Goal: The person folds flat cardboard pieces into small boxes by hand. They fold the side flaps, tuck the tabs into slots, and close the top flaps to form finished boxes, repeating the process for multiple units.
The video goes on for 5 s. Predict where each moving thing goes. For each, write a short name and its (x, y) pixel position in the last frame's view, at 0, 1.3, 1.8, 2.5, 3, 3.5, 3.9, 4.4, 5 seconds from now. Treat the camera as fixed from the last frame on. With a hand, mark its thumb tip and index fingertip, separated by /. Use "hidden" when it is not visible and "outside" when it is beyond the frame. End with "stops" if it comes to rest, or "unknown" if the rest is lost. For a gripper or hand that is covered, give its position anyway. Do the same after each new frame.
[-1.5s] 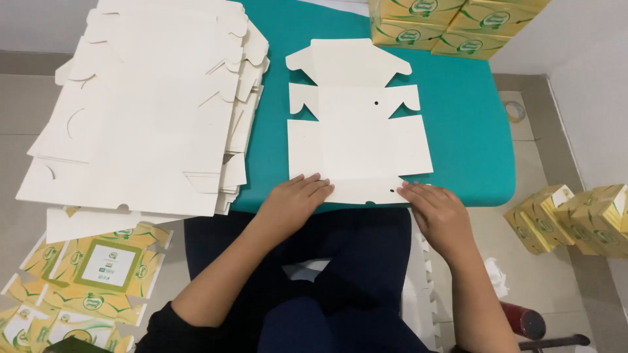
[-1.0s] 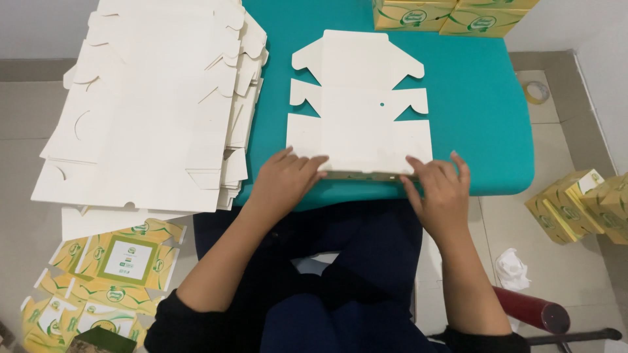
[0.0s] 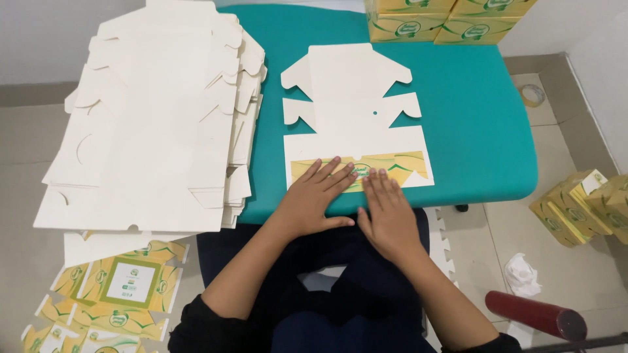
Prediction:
yellow and white cardboard box blank: (353, 122) (354, 121) (356, 121) (351, 120) (354, 126) (360, 130) (358, 131) (368, 133) (368, 129)
left hand: (356, 226)/(357, 175) (329, 201)/(333, 187) (362, 197)/(353, 158) (361, 195)/(351, 157) (348, 175)/(325, 142) (337, 176)/(321, 148) (330, 172)/(301, 135) (340, 188)/(291, 128) (317, 137)/(323, 127)
right hand: (359, 208)/(363, 177) (370, 182)/(360, 169) (369, 113)/(363, 96) (384, 155)/(385, 146) (360, 171)/(357, 159) (364, 175)/(360, 163) (363, 179)/(359, 170) (363, 177)/(363, 159) (370, 165)/(367, 141)

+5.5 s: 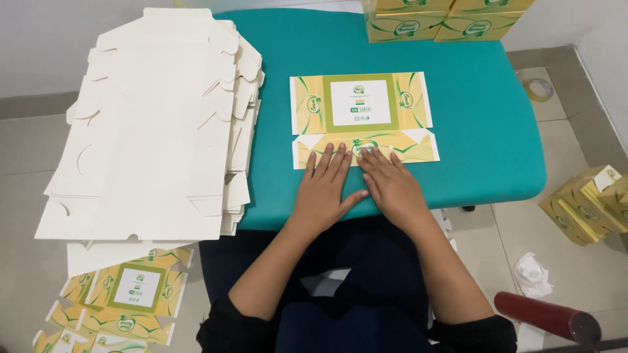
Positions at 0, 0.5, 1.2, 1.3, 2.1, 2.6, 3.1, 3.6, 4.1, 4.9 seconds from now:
yellow and white cardboard box blank: (363, 118) (362, 119) (372, 123) (373, 123) (432, 102) (387, 127) stops
left hand: (368, 193)/(351, 154) (352, 180)/(351, 153) (356, 185)/(358, 162) (356, 186)/(358, 161) (329, 171)/(326, 141) (308, 177)/(325, 167) (294, 152)/(280, 126) (296, 156)/(294, 130) (296, 158)/(297, 141) (304, 158)/(303, 149)
right hand: (362, 177)/(356, 160) (360, 178)/(358, 160) (443, 115)/(463, 99) (436, 125)/(459, 102) (433, 158)/(419, 149) (378, 190)/(368, 171) (315, 185)/(315, 162) (301, 177)/(307, 152) (301, 179)/(303, 154) (306, 171)/(311, 161)

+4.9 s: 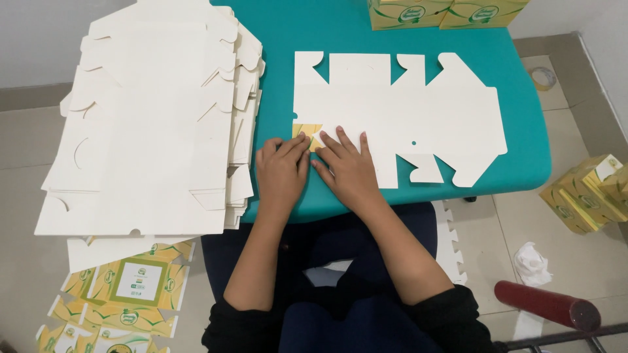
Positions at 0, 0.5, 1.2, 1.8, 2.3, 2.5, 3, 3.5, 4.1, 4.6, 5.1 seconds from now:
left hand: (308, 149)/(307, 139) (319, 160)/(324, 145) (319, 159)/(326, 142) (324, 160)/(332, 148) (324, 160)/(333, 148) (323, 159)/(333, 148) (322, 159)/(333, 148) (323, 159)/(333, 148) (368, 177)/(378, 158) (404, 173)/(408, 138) (410, 178)/(418, 149)
right hand: (310, 162)/(315, 152) (322, 180)/(325, 165) (358, 139)/(360, 123) (339, 159)/(337, 151) (341, 161)/(339, 147) (353, 185)/(357, 165) (395, 168)/(410, 145) (407, 157)/(418, 142) (395, 166)/(407, 145) (445, 192)/(457, 170) (426, 166)/(433, 149)

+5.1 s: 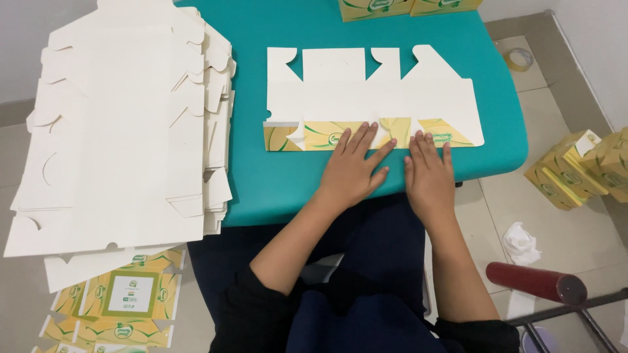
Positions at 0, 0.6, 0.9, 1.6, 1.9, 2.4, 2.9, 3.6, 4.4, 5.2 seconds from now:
yellow and white cardboard box blank: (373, 102) (359, 106) (336, 117) (337, 119) (336, 120) (352, 127) (370, 139) (366, 118) stops
left hand: (389, 169)/(395, 140) (384, 179)/(375, 148) (370, 199)/(382, 178) (376, 198)/(388, 182) (376, 199)/(388, 182) (365, 212)/(380, 198) (268, 180)/(263, 152) (291, 175)/(277, 149) (299, 172)/(285, 149) (315, 178)/(311, 149)
right hand: (404, 156)/(410, 138) (421, 184)/(428, 162) (377, 214)/(382, 193) (378, 221)/(401, 171) (372, 231)/(386, 180) (434, 187)/(427, 163) (376, 215)/(369, 209) (304, 151)/(300, 141) (299, 160)/(303, 145) (334, 183)/(332, 170)

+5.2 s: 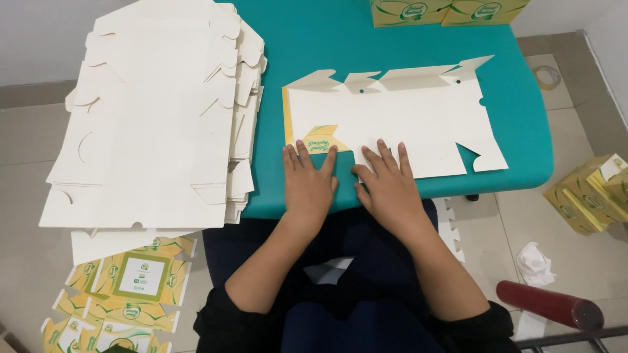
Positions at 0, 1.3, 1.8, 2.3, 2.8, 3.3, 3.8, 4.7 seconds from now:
left hand: (336, 177)/(334, 148) (333, 176)/(333, 147) (374, 192)/(380, 158) (384, 185)/(395, 153) (391, 183)/(390, 144) (396, 184)/(393, 146) (399, 180)/(394, 144) (401, 177)/(394, 143)
right hand: (355, 183)/(354, 170) (367, 152)/(371, 148) (366, 174)/(370, 153) (377, 194)/(378, 186) (399, 161)/(403, 140) (400, 153)/(398, 141) (417, 152)/(424, 139) (460, 150)/(472, 132)

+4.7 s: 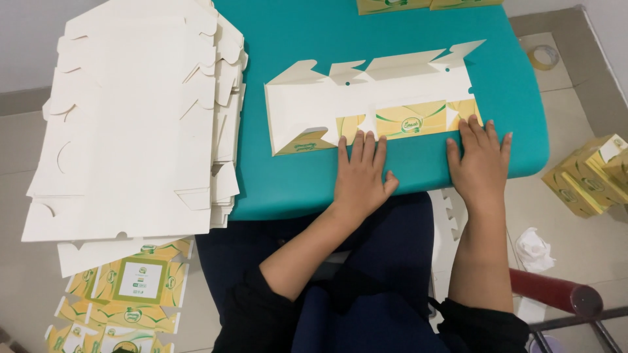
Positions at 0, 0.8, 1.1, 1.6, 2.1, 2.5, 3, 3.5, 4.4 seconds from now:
yellow and white cardboard box blank: (375, 102) (374, 96) (354, 74) (349, 66) (345, 70) (347, 64) (349, 52) (355, 46) (376, 56)
left hand: (391, 171)/(382, 136) (401, 155)/(376, 114) (379, 99)/(375, 96) (381, 92)/(383, 91) (385, 93)/(384, 93) (329, 82)/(335, 41) (353, 80)/(365, 55) (379, 78)/(393, 62) (374, 86)/(381, 93)
right hand: (451, 140)/(463, 121) (464, 119)/(467, 113) (438, 90)/(436, 90) (417, 86)/(425, 83) (407, 88)/(403, 79) (407, 83)/(399, 74) (405, 83)/(400, 71) (403, 87)/(398, 76) (488, 54)/(473, 48)

